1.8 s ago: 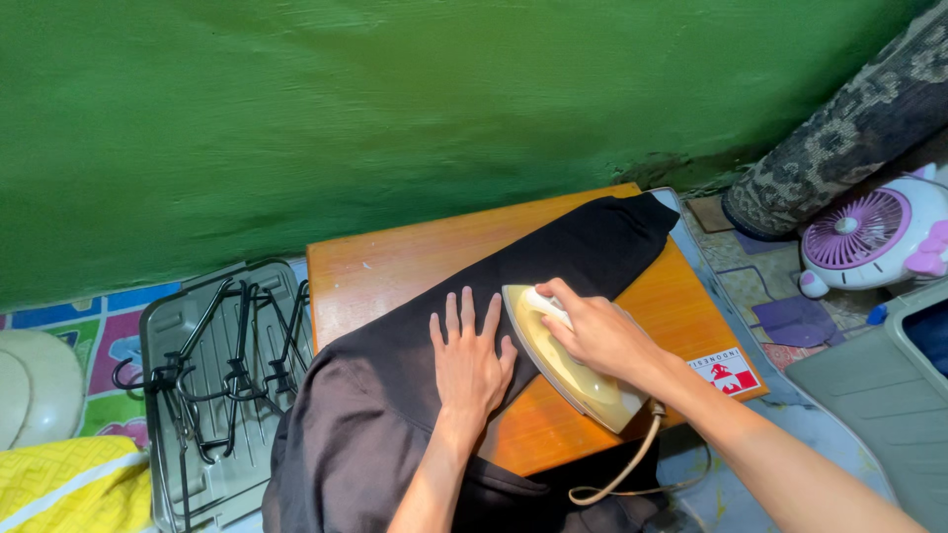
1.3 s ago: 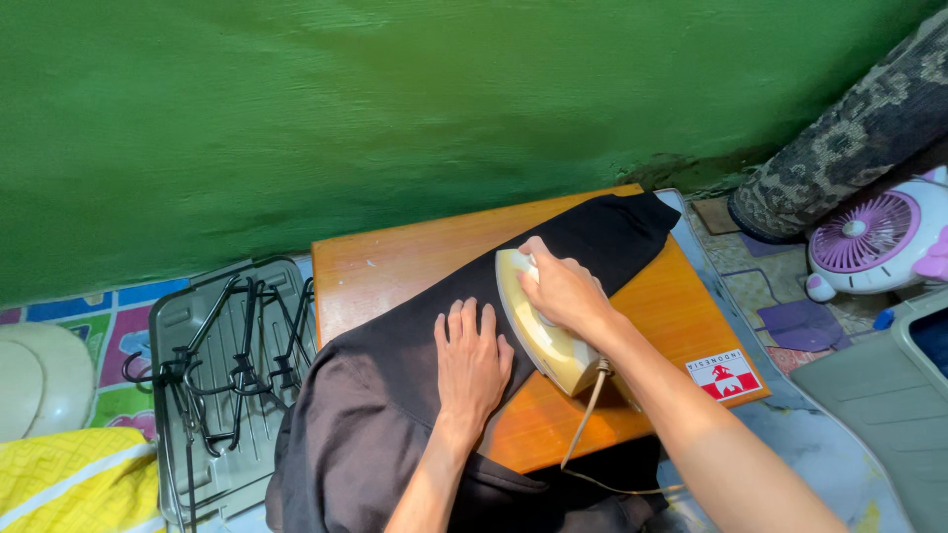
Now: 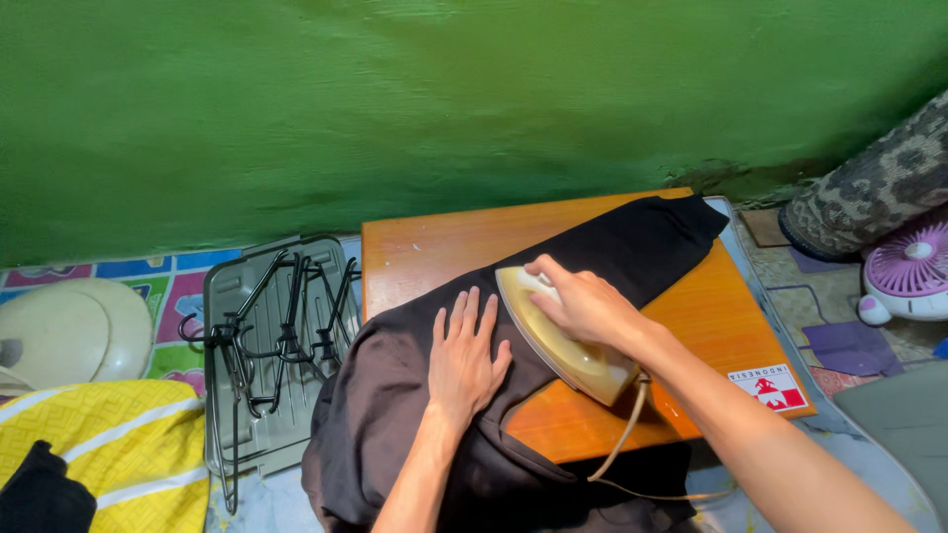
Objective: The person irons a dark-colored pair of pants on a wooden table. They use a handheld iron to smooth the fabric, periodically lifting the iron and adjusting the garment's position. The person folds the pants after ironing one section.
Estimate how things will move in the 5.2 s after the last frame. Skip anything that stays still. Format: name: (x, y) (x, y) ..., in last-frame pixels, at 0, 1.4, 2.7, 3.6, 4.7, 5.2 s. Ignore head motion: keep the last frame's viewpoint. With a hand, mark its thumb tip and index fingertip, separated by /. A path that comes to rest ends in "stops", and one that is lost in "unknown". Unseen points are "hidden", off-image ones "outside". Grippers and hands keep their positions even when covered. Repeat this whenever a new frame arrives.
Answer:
yellow and white clothes iron: (566, 335) (567, 343) (527, 360) (469, 355) (519, 366) (483, 345)
left hand: (506, 344)/(490, 297) (502, 401)/(459, 326) (413, 380)/(364, 358) stops
right hand: (533, 296)/(533, 270) (532, 318)/(522, 291) (475, 344)/(452, 317) (413, 330)/(405, 306) (470, 361)/(451, 339) (429, 319)/(420, 295)

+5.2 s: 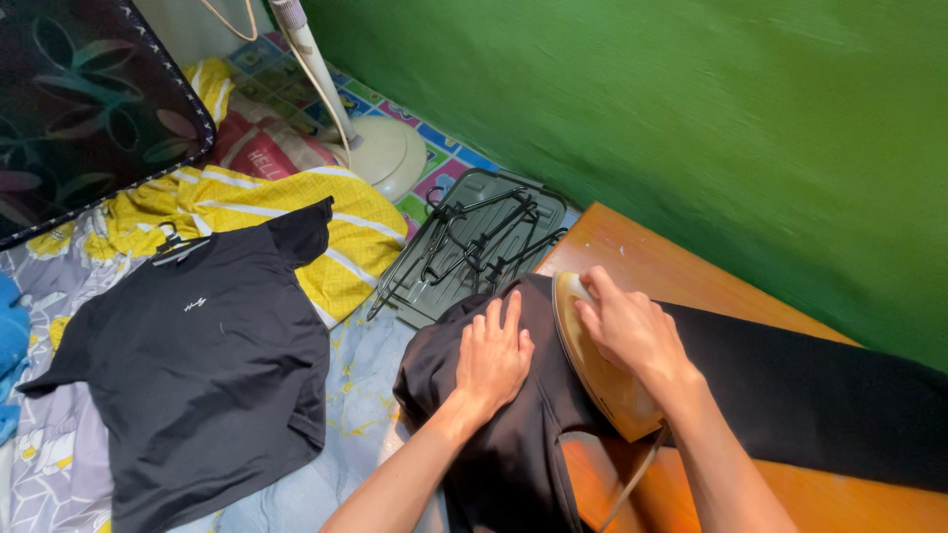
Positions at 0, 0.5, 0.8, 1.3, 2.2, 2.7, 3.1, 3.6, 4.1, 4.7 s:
yellow and white clothes iron: (604, 360) (632, 403) (616, 379) (655, 427) (643, 411) (620, 383) (657, 426) (656, 430) (644, 438) (584, 387)
left hand: (526, 337)/(513, 293) (527, 336)/(513, 293) (525, 336)/(512, 294) (526, 340)/(513, 293) (538, 395)/(511, 324) (560, 404)/(502, 318) (554, 438)/(508, 326) (544, 438)/(524, 330) (550, 440)/(514, 329) (557, 439)/(516, 324)
right hand: (580, 300)/(590, 279) (591, 374)/(588, 344) (585, 332)/(588, 309) (614, 403)/(602, 372) (600, 395)/(590, 362) (576, 363)/(570, 338) (616, 430)/(591, 396) (635, 441)/(600, 405) (596, 417)/(588, 391) (558, 331)/(568, 312)

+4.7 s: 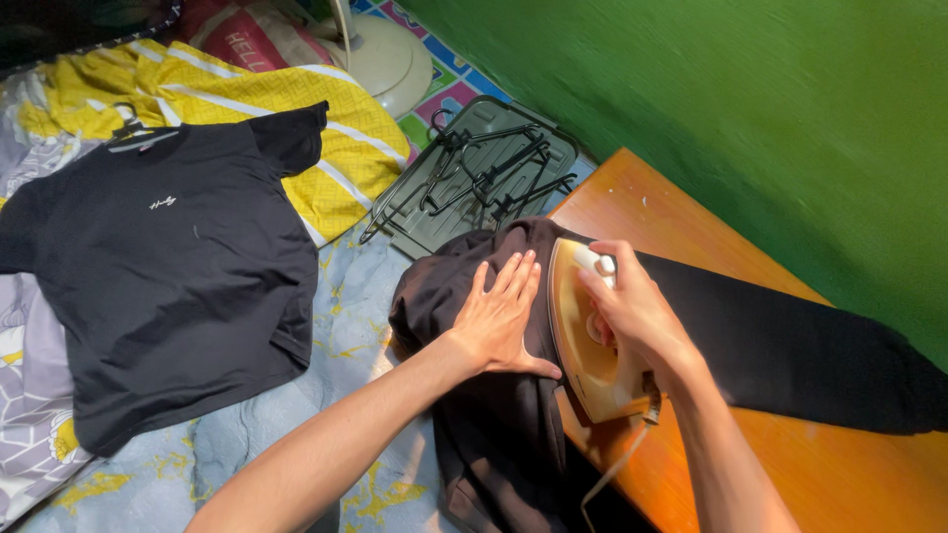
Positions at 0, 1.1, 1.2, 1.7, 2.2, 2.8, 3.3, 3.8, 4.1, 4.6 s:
yellow and white clothes iron: (597, 332) (607, 333) (609, 336) (584, 275) (597, 283) (632, 339) (615, 305) (634, 321) stops
left hand: (559, 378)/(531, 262) (539, 273)/(530, 236) (531, 262)/(526, 236) (538, 271)/(531, 232) (542, 276)/(529, 233) (534, 288)/(518, 243) (544, 285)/(535, 234) (559, 292)/(554, 237) (570, 279)/(553, 244) (570, 278)/(578, 255)
right hand: (580, 273)/(590, 255) (583, 285)/(586, 255) (589, 288)/(591, 261) (568, 212)/(581, 193) (573, 227)/(579, 207) (599, 289)/(601, 264) (590, 248)/(593, 223) (616, 259)/(629, 236) (620, 257)/(635, 238) (625, 267)/(643, 248)

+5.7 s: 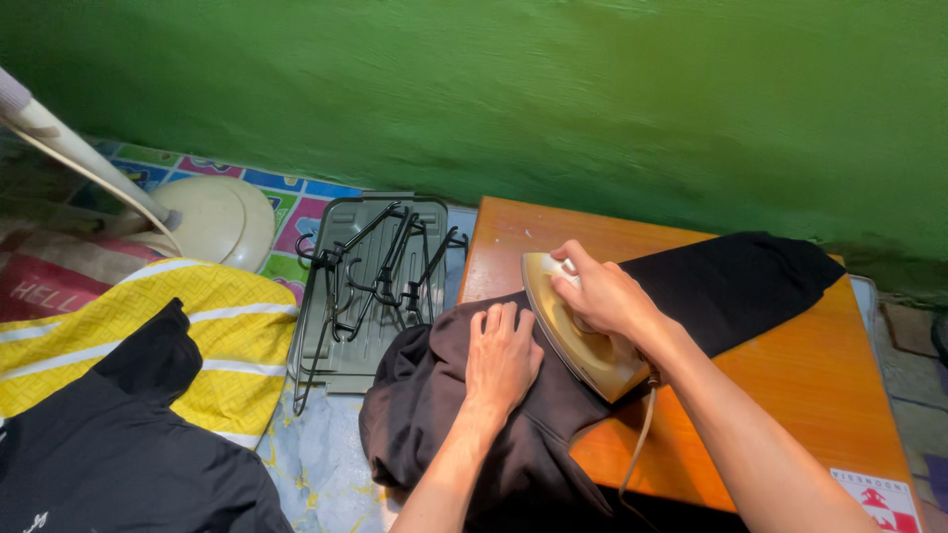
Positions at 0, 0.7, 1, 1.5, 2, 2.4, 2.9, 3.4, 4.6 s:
yellow and white clothes iron: (585, 326) (591, 332) (594, 342) (612, 330) (640, 358) (646, 335) (655, 371) (655, 334) (673, 362)
left hand: (534, 340)/(529, 318) (538, 339)/(533, 316) (540, 335)/(532, 316) (555, 338)/(548, 311) (569, 336)/(555, 310) (583, 344)/(579, 300) (587, 339)/(574, 307) (600, 341)/(600, 306) (608, 340)/(605, 296)
right hand: (556, 278)/(560, 255) (562, 283)/(568, 258) (571, 293)/(576, 273) (593, 281)/(599, 263) (619, 309)/(622, 287) (626, 279)/(635, 256) (641, 321)/(647, 302) (648, 278)/(660, 258) (658, 301)/(669, 281)

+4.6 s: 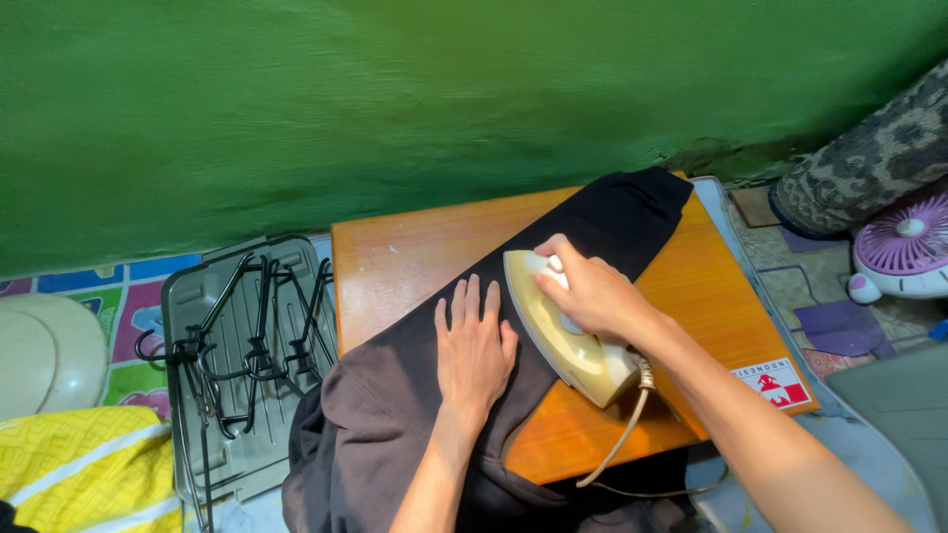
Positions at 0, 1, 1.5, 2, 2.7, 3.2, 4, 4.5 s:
yellow and white clothes iron: (569, 327) (588, 312) (588, 326) (577, 265) (646, 329) (740, 298) (844, 279) (821, 313)
left hand: (507, 325)/(491, 283) (520, 323)/(502, 279) (526, 313)/(519, 287) (544, 309)/(536, 262) (548, 306)/(537, 259) (551, 314)/(547, 270) (851, 338)/(833, 330) (843, 316)/(829, 323)
right hand: (537, 274)/(542, 249) (567, 258)/(574, 232) (573, 273)/(580, 244) (568, 205)/(580, 184) (633, 275)/(638, 247) (761, 277)/(775, 250) (912, 293)/(935, 283) (935, 316)/(873, 321)

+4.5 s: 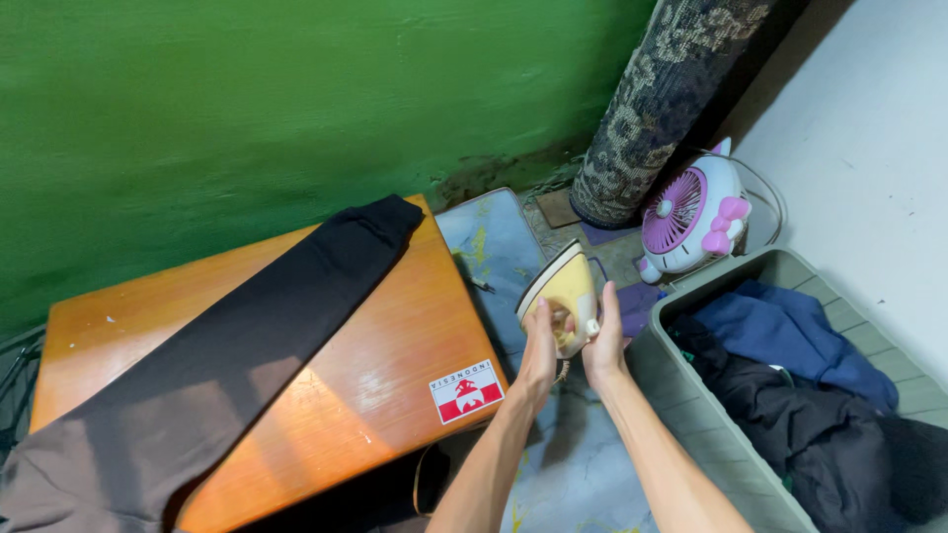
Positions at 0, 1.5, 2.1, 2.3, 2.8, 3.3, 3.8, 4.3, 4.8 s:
yellow and white clothes iron: (564, 299) (549, 324) (557, 321) (566, 321) (566, 321) (566, 321) (566, 321) hidden hidden
dark pants: (148, 429) (148, 429) (148, 429) (148, 429) (148, 429) (148, 429) (148, 429) (172, 469) (121, 486)
left hand: (537, 302)/(553, 309) (532, 303)/(513, 302) (537, 294)/(518, 288) (544, 284)/(520, 271) (443, 287)/(428, 263) (234, 367)/(206, 337) (52, 440)/(10, 420) (64, 498)/(82, 504) outside/(8, 468)
right hand: (613, 286)/(575, 301) (561, 344)/(583, 317) (561, 346)/(602, 295) (578, 322)/(606, 287) (497, 296)/(506, 271) (312, 332)/(309, 310) (127, 431)/(112, 401) outside outside

